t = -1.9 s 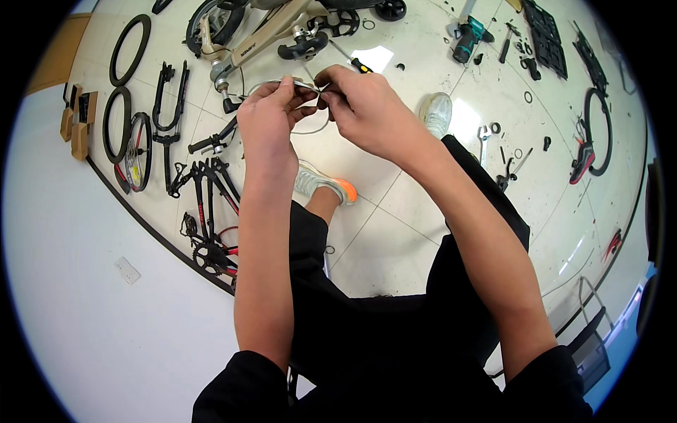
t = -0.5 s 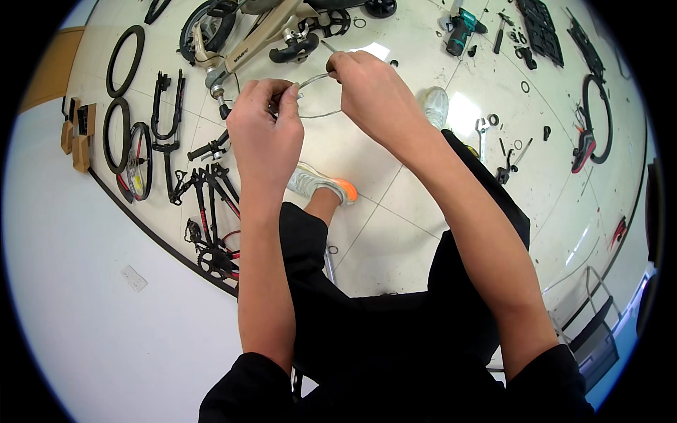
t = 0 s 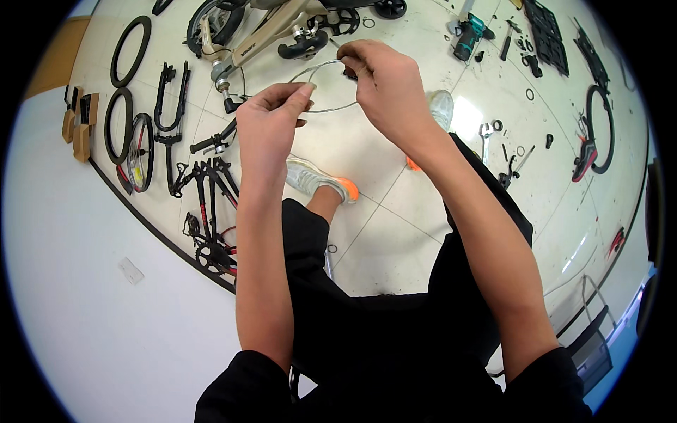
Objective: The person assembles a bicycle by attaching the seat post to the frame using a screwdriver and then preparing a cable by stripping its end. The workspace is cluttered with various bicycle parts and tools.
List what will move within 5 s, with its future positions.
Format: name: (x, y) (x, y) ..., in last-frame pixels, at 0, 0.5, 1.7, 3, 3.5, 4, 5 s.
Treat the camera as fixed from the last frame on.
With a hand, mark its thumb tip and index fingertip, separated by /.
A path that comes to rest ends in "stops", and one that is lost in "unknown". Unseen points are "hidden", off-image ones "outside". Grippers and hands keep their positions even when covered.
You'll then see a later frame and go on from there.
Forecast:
coiled silver steel cable: (327, 87) (305, 88) (260, 95) (324, 100) (329, 111) (313, 123) (314, 134)
left hand: (307, 87)/(307, 89) (269, 73)/(287, 72) (231, 86)/(251, 81) (311, 83)/(324, 83) (322, 80)/(330, 86) (299, 79)/(310, 92) (298, 87)/(300, 85)
right hand: (356, 65)/(344, 54) (338, 71)/(328, 66) (289, 90)/(286, 86) (331, 49)/(330, 52) (330, 54)/(341, 58) (330, 86)/(318, 68) (330, 88)/(324, 76)

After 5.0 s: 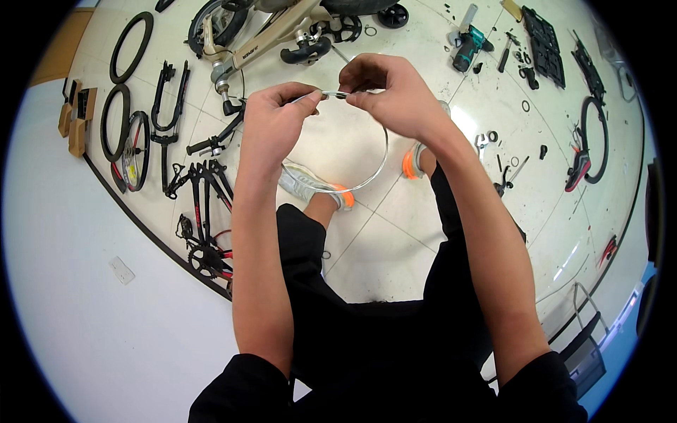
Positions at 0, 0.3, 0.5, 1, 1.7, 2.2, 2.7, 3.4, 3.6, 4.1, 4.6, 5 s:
coiled silver steel cable: (332, 142) (336, 141) (340, 141) (334, 138) (338, 135) (334, 144) (337, 135) (323, 153) (320, 156) (327, 136) (337, 123) (318, 72)
left hand: (320, 93)/(320, 92) (314, 93)/(316, 92) (318, 94)/(321, 93) (307, 98)/(312, 96) (313, 93)/(316, 94) (312, 102)/(318, 105) (315, 91)/(321, 88) (307, 106)/(311, 106) (315, 107)/(316, 106) (316, 95)/(322, 94) (290, 77)/(285, 74) (328, 81)/(333, 75)
right hand: (352, 97)/(346, 85) (358, 102)/(347, 91) (356, 99)/(348, 90) (347, 96)/(337, 84) (365, 98)/(344, 73) (358, 100)/(344, 77) (356, 94)/(343, 78) (341, 107)/(330, 98) (338, 102)/(337, 95) (342, 88)/(339, 99) (349, 71)/(349, 89) (334, 80)/(326, 87)

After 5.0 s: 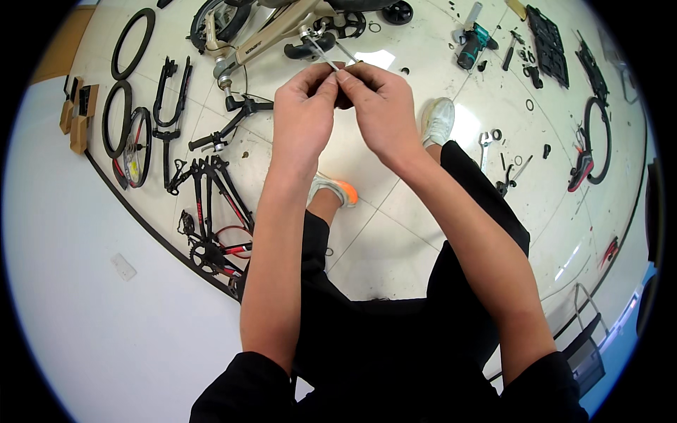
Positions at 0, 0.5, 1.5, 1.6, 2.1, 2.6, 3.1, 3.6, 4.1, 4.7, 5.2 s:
coiled silver steel cable: (330, 63) (294, 97) (372, 76) (373, 85) (350, 121) (347, 122) (346, 130) (351, 138) (341, 135) (336, 115) (347, 110)
left hand: (341, 73)/(345, 68) (346, 65)/(353, 65) (358, 88)/(380, 102) (357, 92)/(381, 106) (339, 87)/(371, 100) (319, 75)/(342, 82) (321, 75)/(335, 82) (325, 77)/(340, 85) (309, 77)/(324, 84) (326, 75)/(350, 85) (330, 75)/(357, 79)
right hand: (348, 72)/(338, 79) (360, 65)/(334, 71) (392, 57)/(385, 45) (391, 60)/(386, 45) (372, 66)/(364, 60) (363, 79)/(357, 69) (366, 91)/(357, 81) (355, 100)/(368, 96) (344, 87)/(351, 80) (371, 65)/(364, 53) (378, 83)/(369, 57)

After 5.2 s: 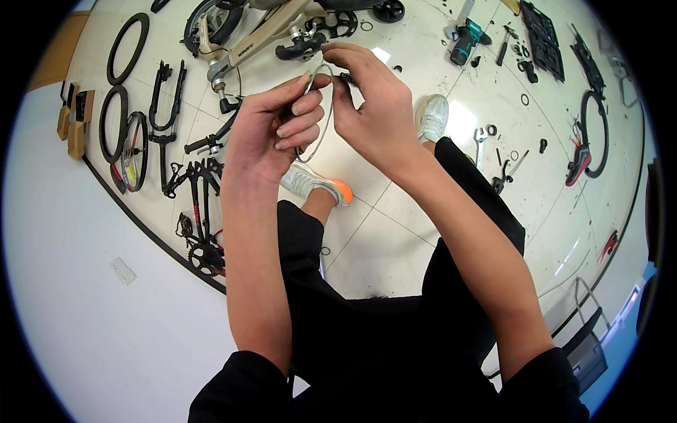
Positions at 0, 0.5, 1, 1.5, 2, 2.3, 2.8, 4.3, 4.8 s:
coiled silver steel cable: (314, 112) (305, 118) (313, 142) (327, 163) (313, 160) (325, 166) (325, 176) (317, 104) (324, 101)
left hand: (297, 79)/(323, 80) (296, 87)/(321, 90) (294, 91)/(304, 108) (321, 111)/(321, 122) (295, 118)/(296, 131) (312, 132)/(316, 137) (316, 137)/(319, 147) (270, 69)/(291, 72) (290, 70)/(295, 74)
right hand: (345, 83)/(332, 58) (328, 85)/(326, 70) (326, 97)/(329, 87) (334, 115)/(343, 105) (337, 123)/(333, 114) (354, 130)/(347, 121) (351, 145)/(335, 137) (345, 55)/(338, 66) (348, 55)/(342, 65)

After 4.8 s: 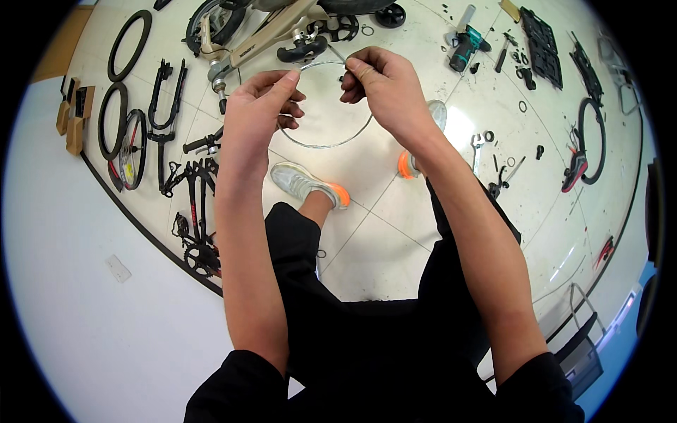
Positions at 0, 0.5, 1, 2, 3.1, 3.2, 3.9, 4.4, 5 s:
coiled silver steel cable: (326, 105) (327, 105) (330, 48) (333, 65) (307, 40) (308, 43) (308, 30) (313, 47) (335, 55)
left hand: (294, 74)/(298, 78) (297, 71)/(306, 77) (291, 59)/(289, 67) (281, 41)/(311, 52) (270, 60)/(278, 60) (269, 59)/(276, 60) (250, 36)/(262, 35) (248, 43)/(266, 42) (257, 44)/(282, 50)
right hand: (350, 60)/(344, 70) (351, 60)/(347, 79) (353, 63)/(353, 68) (364, 52)/(355, 50) (368, 26)/(348, 33) (369, 25)/(348, 33) (374, 17)/(359, 25) (368, 20)/(354, 30) (378, 16)/(363, 26)

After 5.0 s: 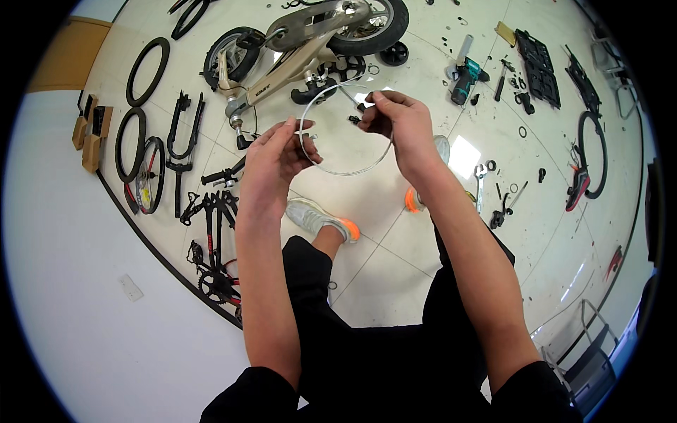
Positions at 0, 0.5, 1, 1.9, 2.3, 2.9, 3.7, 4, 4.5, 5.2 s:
coiled silver steel cable: (346, 129) (343, 121) (342, 122) (346, 169) (345, 174) (338, 175) (331, 173) (335, 174) (347, 168) (354, 161)
left hand: (291, 121)/(308, 123) (280, 121)/(293, 114) (296, 111)/(313, 113) (331, 131)/(334, 135) (327, 132)/(331, 137) (316, 133)/(319, 133) (305, 134)/(312, 135) (311, 134)/(317, 136) (320, 131)/(321, 126) (333, 139)/(327, 126)
right hand: (377, 94)/(366, 102) (383, 89)/(372, 96) (378, 103)/(369, 95) (354, 108)/(358, 107) (351, 119)/(349, 114) (349, 147)/(342, 144) (346, 138)/(344, 127) (346, 134)/(344, 133) (357, 120)/(353, 128) (362, 114)/(358, 125)

